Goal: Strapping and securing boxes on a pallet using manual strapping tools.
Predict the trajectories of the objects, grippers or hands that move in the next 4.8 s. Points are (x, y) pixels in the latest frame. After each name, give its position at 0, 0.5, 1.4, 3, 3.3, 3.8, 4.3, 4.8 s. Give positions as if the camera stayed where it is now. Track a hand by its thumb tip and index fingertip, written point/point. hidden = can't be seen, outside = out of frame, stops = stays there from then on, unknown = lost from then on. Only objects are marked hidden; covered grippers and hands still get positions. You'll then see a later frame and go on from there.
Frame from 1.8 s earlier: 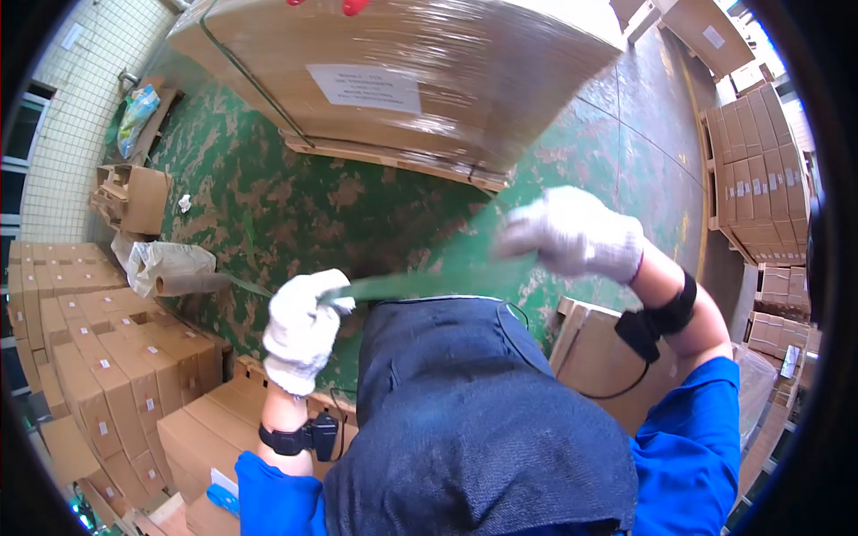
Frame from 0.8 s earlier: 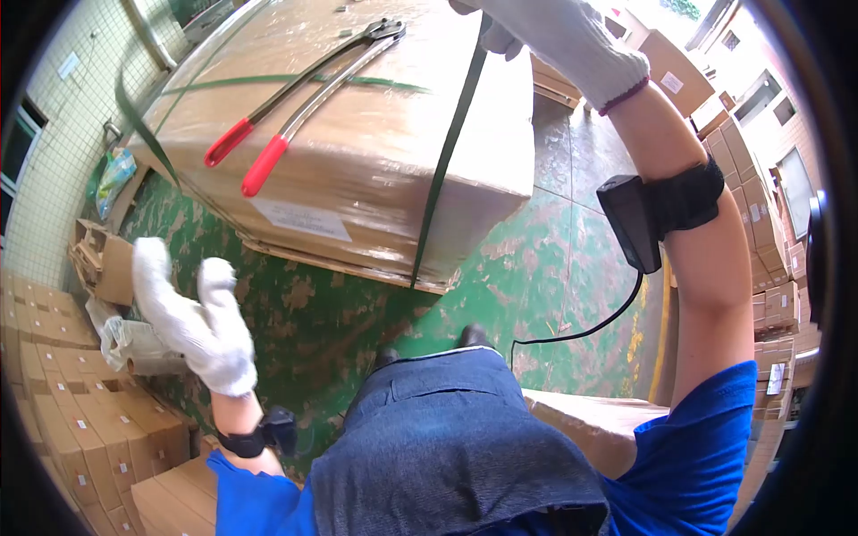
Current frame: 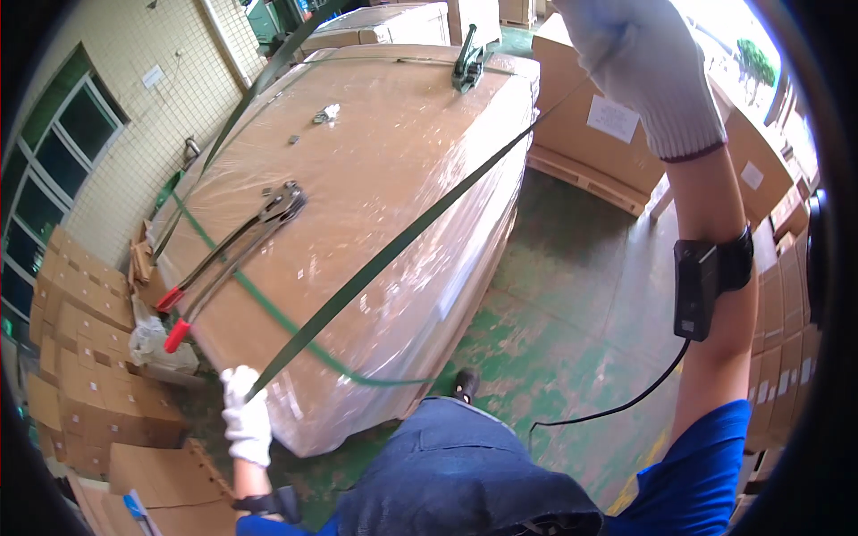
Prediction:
green plastic strap: (402, 241) (490, 125) (520, 74) (490, 75) (487, 72) (482, 73) (487, 64) (480, 60)
left hand: (258, 391)/(252, 376) (276, 374)/(273, 372) (490, 100)/(486, 90) (486, 71)/(479, 71) (484, 70)/(473, 68) (481, 70)/(471, 69) (497, 53)/(493, 53) (521, 54)/(516, 55)
right hand: outside outside/(586, 6) (534, 27)/(533, 31) (501, 74)/(501, 83) (499, 75)/(500, 81) (497, 73)/(496, 82) (504, 25)/(489, 27) (477, 60)/(463, 70)

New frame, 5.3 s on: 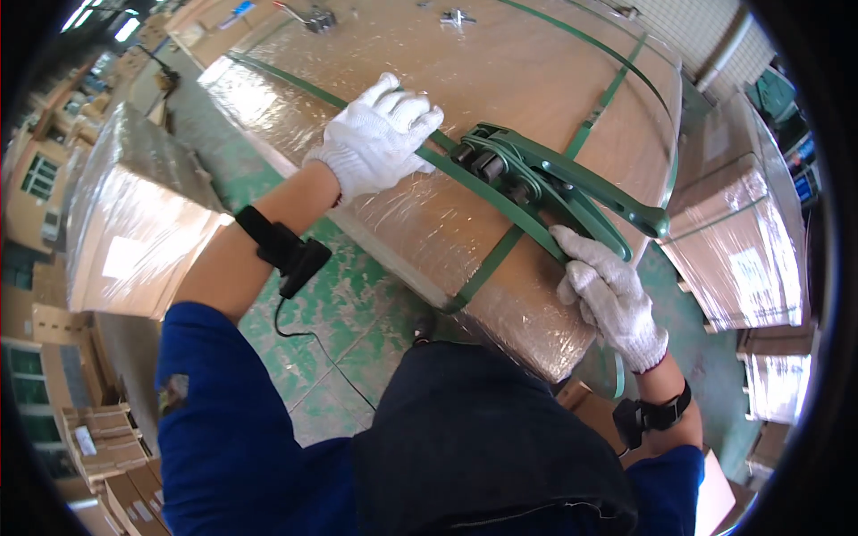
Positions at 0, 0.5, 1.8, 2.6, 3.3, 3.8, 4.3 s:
green plastic strap: (489, 194) (512, 206) (559, 217) (575, 247) (584, 273) (385, 120) (385, 120)
green strap tensioner: (530, 174) (527, 171) (531, 179) (479, 178) (545, 198) (551, 192) (532, 178)
left hand: (424, 164)/(439, 113) (454, 183)/(467, 127) (449, 184)/(496, 146) (415, 180)/(443, 129) (598, 299)/(609, 227) (588, 291)/(595, 227) (599, 281)/(603, 235)
right hand: (578, 268)/(561, 238) (601, 267)/(616, 230) (603, 244)/(606, 205) (642, 291)/(621, 304) (617, 329)/(602, 320) (486, 102)/(446, 82) (434, 61)/(407, 61)

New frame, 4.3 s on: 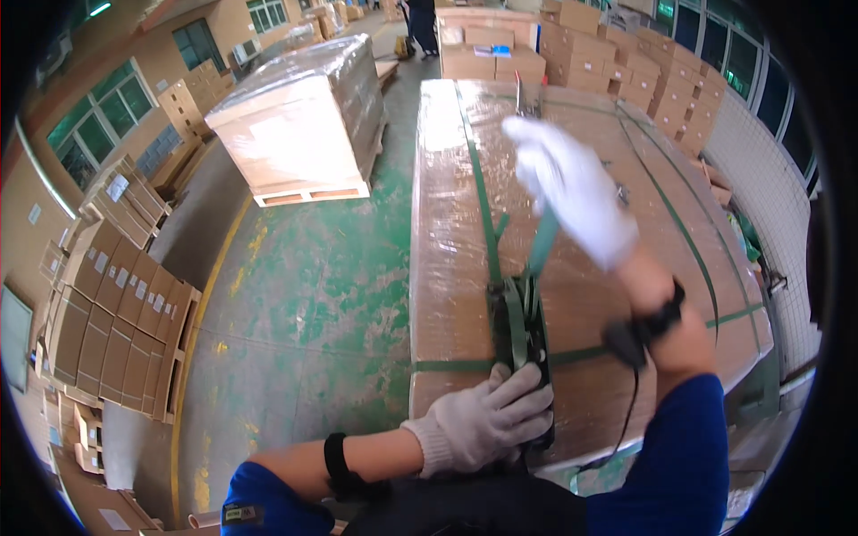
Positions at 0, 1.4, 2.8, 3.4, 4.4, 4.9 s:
green plastic strap: (485, 214) (485, 214) (485, 214) (485, 214) (484, 232) (488, 212)
green strap tensioner: (520, 322) (499, 305) (512, 310) (514, 321) (511, 333) (518, 329)
left hand: (516, 444)/(549, 414) (536, 408)/(526, 399) (538, 427)/(544, 409) (551, 425)/(559, 421) (510, 440)/(519, 416) (538, 409)/(541, 400)
right hand: (529, 202)/(516, 189) (524, 190)/(521, 163) (551, 184)/(545, 163) (538, 327)/(528, 301) (535, 474)/(528, 430) (611, 378)/(604, 372)

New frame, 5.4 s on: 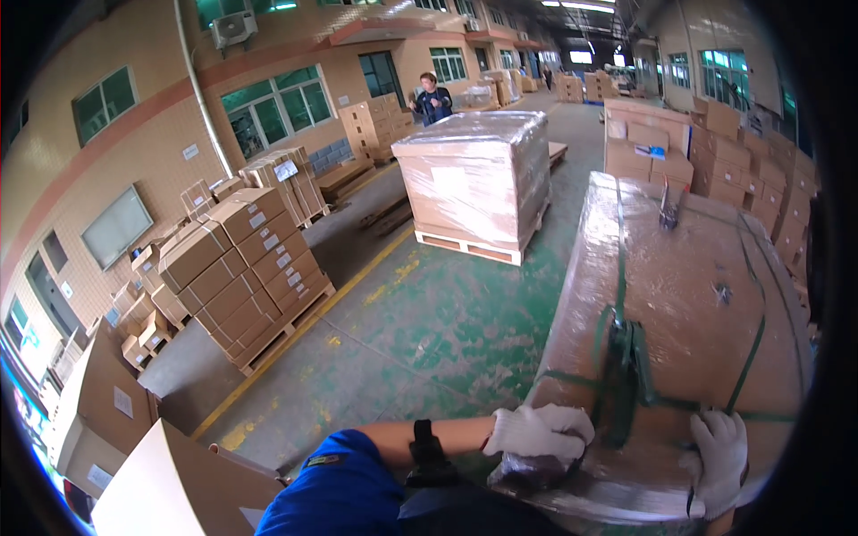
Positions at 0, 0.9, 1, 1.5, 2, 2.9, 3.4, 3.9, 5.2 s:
green plastic strap: (621, 288) (621, 288) (621, 288) (621, 288) (621, 288) (639, 277) (633, 274) (638, 299) (638, 261)
metal strap seal: hidden hidden hidden hidden hidden hidden hidden (692, 265) (649, 317)
left hand: (574, 453)/(582, 443) (398, 371)/(406, 371) (404, 367)/(411, 369) (483, 297)/(490, 296) (580, 255)/(587, 253) (631, 327)/(640, 331) (623, 333)/(628, 332) (632, 377)/(637, 377) (631, 319)/(640, 312)
right hand: (688, 456)/(699, 424) (589, 380)/(596, 351) (602, 384)/(610, 352) (583, 339)/(595, 319) (647, 363)/(666, 353) (676, 238)/(690, 242) (724, 310)/(727, 310) (696, 273)/(696, 260) (645, 315)/(648, 329)

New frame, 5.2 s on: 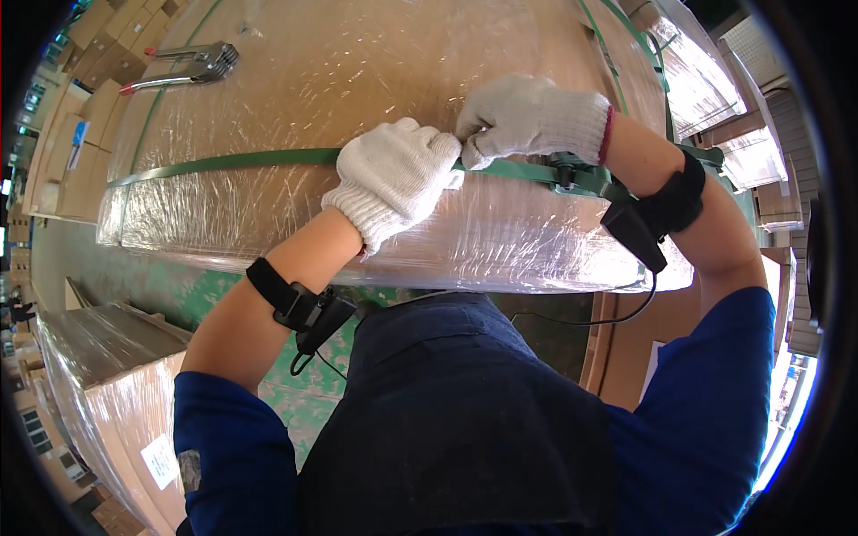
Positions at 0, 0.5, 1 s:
green plastic strap: (322, 157) (324, 156) (340, 161)
metal strap seal: (465, 145) (468, 163) (481, 168)
right hand: (479, 155)/(479, 149) (493, 178)/(488, 170) (552, 193)/(515, 155)

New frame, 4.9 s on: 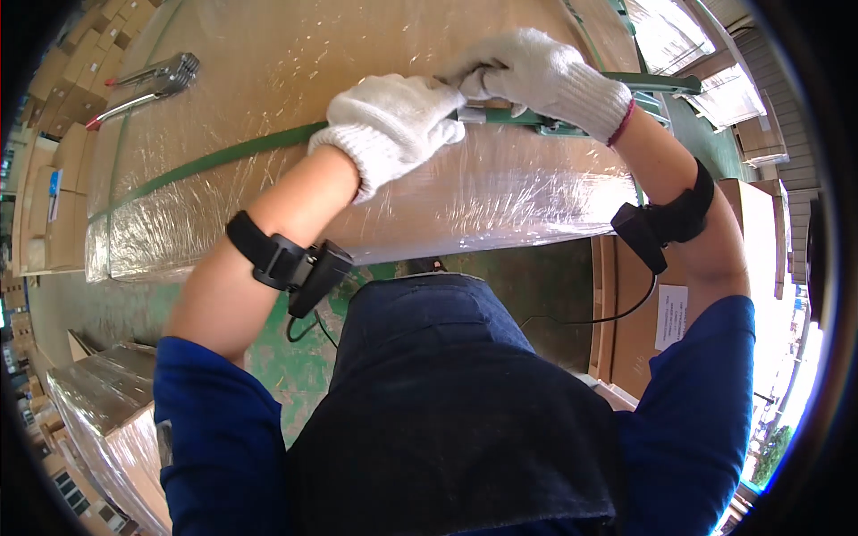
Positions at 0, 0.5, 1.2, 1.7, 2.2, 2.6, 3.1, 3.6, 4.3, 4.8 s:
green plastic strap: (302, 134) (288, 135) (284, 136) (403, 117) (274, 139) (278, 140) (243, 137) stops
metal strap seal: hidden (428, 96) (422, 104) (441, 113) (444, 116) (445, 116) (432, 111) hidden hidden hidden
left hand: (452, 128)/(441, 108) (421, 127)/(408, 108) (417, 128)/(405, 91) (407, 134)/(408, 91) (403, 131)/(429, 107) (405, 133)/(434, 108) (361, 156)/(362, 96) (390, 308)/(380, 293) outside outside
right hand: (476, 76)/(455, 69) (441, 88)/(433, 93) (442, 126)/(449, 113) (502, 111)/(478, 76) (502, 118)/(480, 93) (487, 121)/(490, 110) (427, 262)/(407, 256) (365, 355)/(325, 352) (220, 425)/(213, 421) (118, 173)/(101, 165)

